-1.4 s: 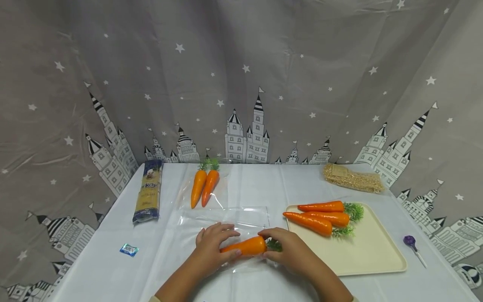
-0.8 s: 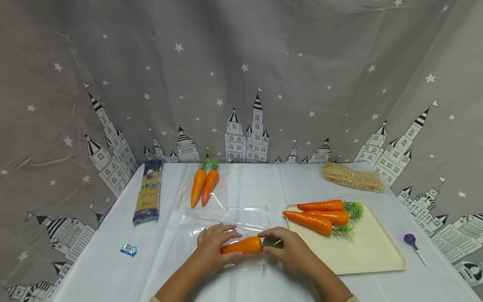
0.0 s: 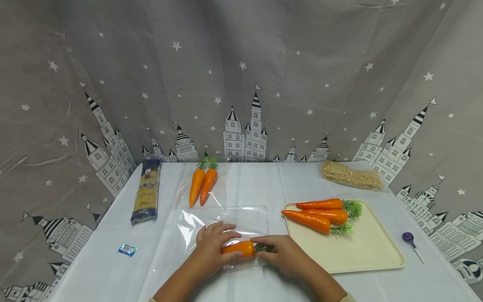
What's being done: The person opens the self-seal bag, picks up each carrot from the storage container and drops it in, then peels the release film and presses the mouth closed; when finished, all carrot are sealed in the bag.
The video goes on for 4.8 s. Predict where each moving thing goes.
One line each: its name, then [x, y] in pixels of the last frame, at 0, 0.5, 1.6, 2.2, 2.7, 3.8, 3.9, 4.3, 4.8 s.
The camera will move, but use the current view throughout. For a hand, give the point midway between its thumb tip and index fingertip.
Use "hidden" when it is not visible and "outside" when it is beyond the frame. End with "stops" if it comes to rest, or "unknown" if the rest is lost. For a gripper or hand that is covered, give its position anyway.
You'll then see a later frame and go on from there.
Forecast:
orange toy carrot: [309, 221] [309, 221] [309, 221] [309, 221] [309, 220] [309, 222] [309, 222] [305, 222] [292, 225]
left hand: [234, 244] [233, 245] [228, 235] stops
right hand: [243, 248] [242, 249] [266, 234] [295, 221] [312, 218] [314, 224] [314, 224] [309, 222] [296, 224]

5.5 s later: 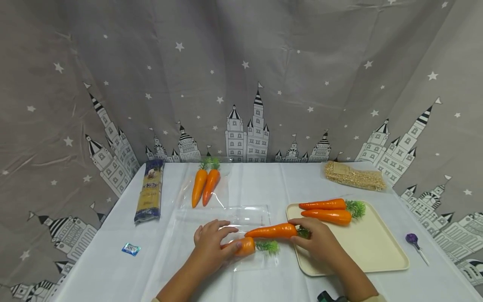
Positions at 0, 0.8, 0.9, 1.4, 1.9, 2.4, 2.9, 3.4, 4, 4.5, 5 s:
orange toy carrot: [241, 247] [241, 247] [241, 247] [241, 247] [241, 247] [241, 247] [241, 247] [239, 249] [243, 248] [250, 245] [255, 243]
orange toy carrot: [275, 232] [253, 232] [251, 232] [243, 235] [240, 237] [239, 238] [239, 237] [235, 233] [231, 242] [236, 244] [241, 243]
clear self-seal bag: [220, 246] [219, 246] [219, 246] [219, 247] [220, 247] [220, 248] [219, 247] [223, 246] [235, 250] [241, 250] [245, 241]
left hand: [231, 237] [232, 237] [232, 237] [233, 237] [233, 237] [233, 237] [231, 235] [230, 232] [204, 230] [208, 232] [210, 219]
right hand: [280, 229] [257, 230] [254, 230] [243, 233] [239, 237] [244, 233] [251, 275] [231, 264] [254, 246] [262, 234] [272, 213]

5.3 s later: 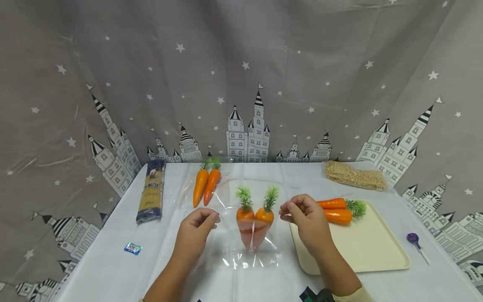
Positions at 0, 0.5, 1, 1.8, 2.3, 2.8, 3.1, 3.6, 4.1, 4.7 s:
clear self-seal bag: [250, 225] [254, 214] [257, 216] [259, 214] [259, 214] [259, 214] [258, 215] [256, 215] [252, 220] [247, 221]
left hand: [209, 213] [208, 198] [214, 204] [218, 197] [216, 195] [217, 190] [219, 186] [221, 183] [226, 185] [230, 188]
right hand: [278, 204] [287, 187] [279, 191] [287, 192] [289, 192] [293, 191] [292, 191] [296, 177] [233, 195] [226, 187]

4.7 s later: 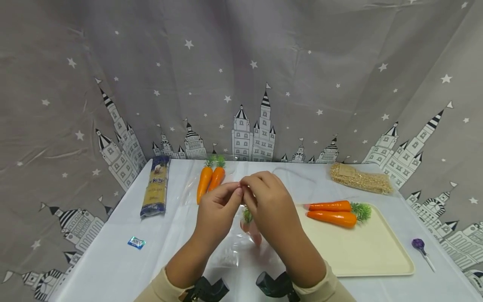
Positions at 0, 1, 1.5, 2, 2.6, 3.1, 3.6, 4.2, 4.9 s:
thin clear release film strip: hidden hidden hidden hidden hidden [251, 190] [257, 184] [266, 177] [285, 172]
left hand: [236, 187] [239, 192] [240, 193] [240, 192] [240, 192] [240, 193] [240, 191] [233, 188] [227, 181]
right hand: [233, 187] [239, 187] [239, 188] [239, 188] [241, 188] [243, 187] [253, 181] [267, 170] [299, 158]

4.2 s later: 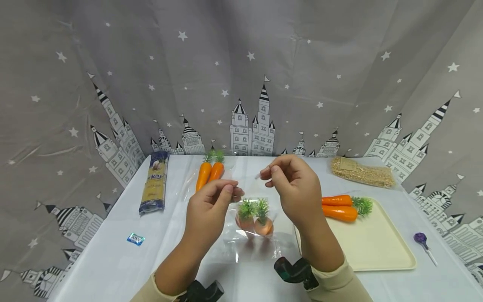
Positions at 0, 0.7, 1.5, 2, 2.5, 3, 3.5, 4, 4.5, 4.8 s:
orange toy carrot: [263, 226] [260, 226] [255, 226] [250, 226] [250, 221] [249, 221] [246, 223] [245, 227] stops
orange toy carrot: [245, 222] [244, 220] [238, 218] [232, 221] stops
clear self-seal bag: [252, 215] [254, 214] [248, 213] [244, 214] [244, 212] [243, 212] stops
thin clear release film strip: [261, 174] [281, 169] [307, 166] [319, 166] [339, 158] [348, 159] [340, 171] [336, 176] [338, 187] [336, 190]
left hand: [228, 186] [222, 179] [217, 175] [213, 176] stops
right hand: [263, 168] [296, 154] [339, 149] [352, 148] [365, 143] [377, 143] [360, 149] [343, 163] [341, 178] [345, 180]

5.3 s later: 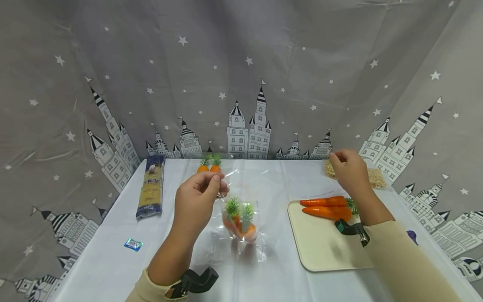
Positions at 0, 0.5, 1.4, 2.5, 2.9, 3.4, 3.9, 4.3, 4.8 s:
orange toy carrot: [248, 232] [250, 230] [250, 216] [262, 211] [265, 220] [267, 218] [270, 215] [269, 215] [274, 222]
orange toy carrot: [232, 223] [234, 221] [232, 215] [243, 211] [244, 220] [245, 218] [250, 216] [249, 215] [255, 223]
clear self-seal bag: [243, 216] [248, 213] [250, 209] [256, 206] [259, 211] [261, 212] [262, 211] [261, 211] [266, 219]
left hand: [213, 177] [211, 175] [212, 167] [209, 170] [208, 173] [209, 175] [211, 181] [214, 181] [219, 190]
right hand: [320, 157] [272, 196] [281, 177] [290, 172] [301, 174] [306, 176] [309, 180] [304, 179] [306, 187]

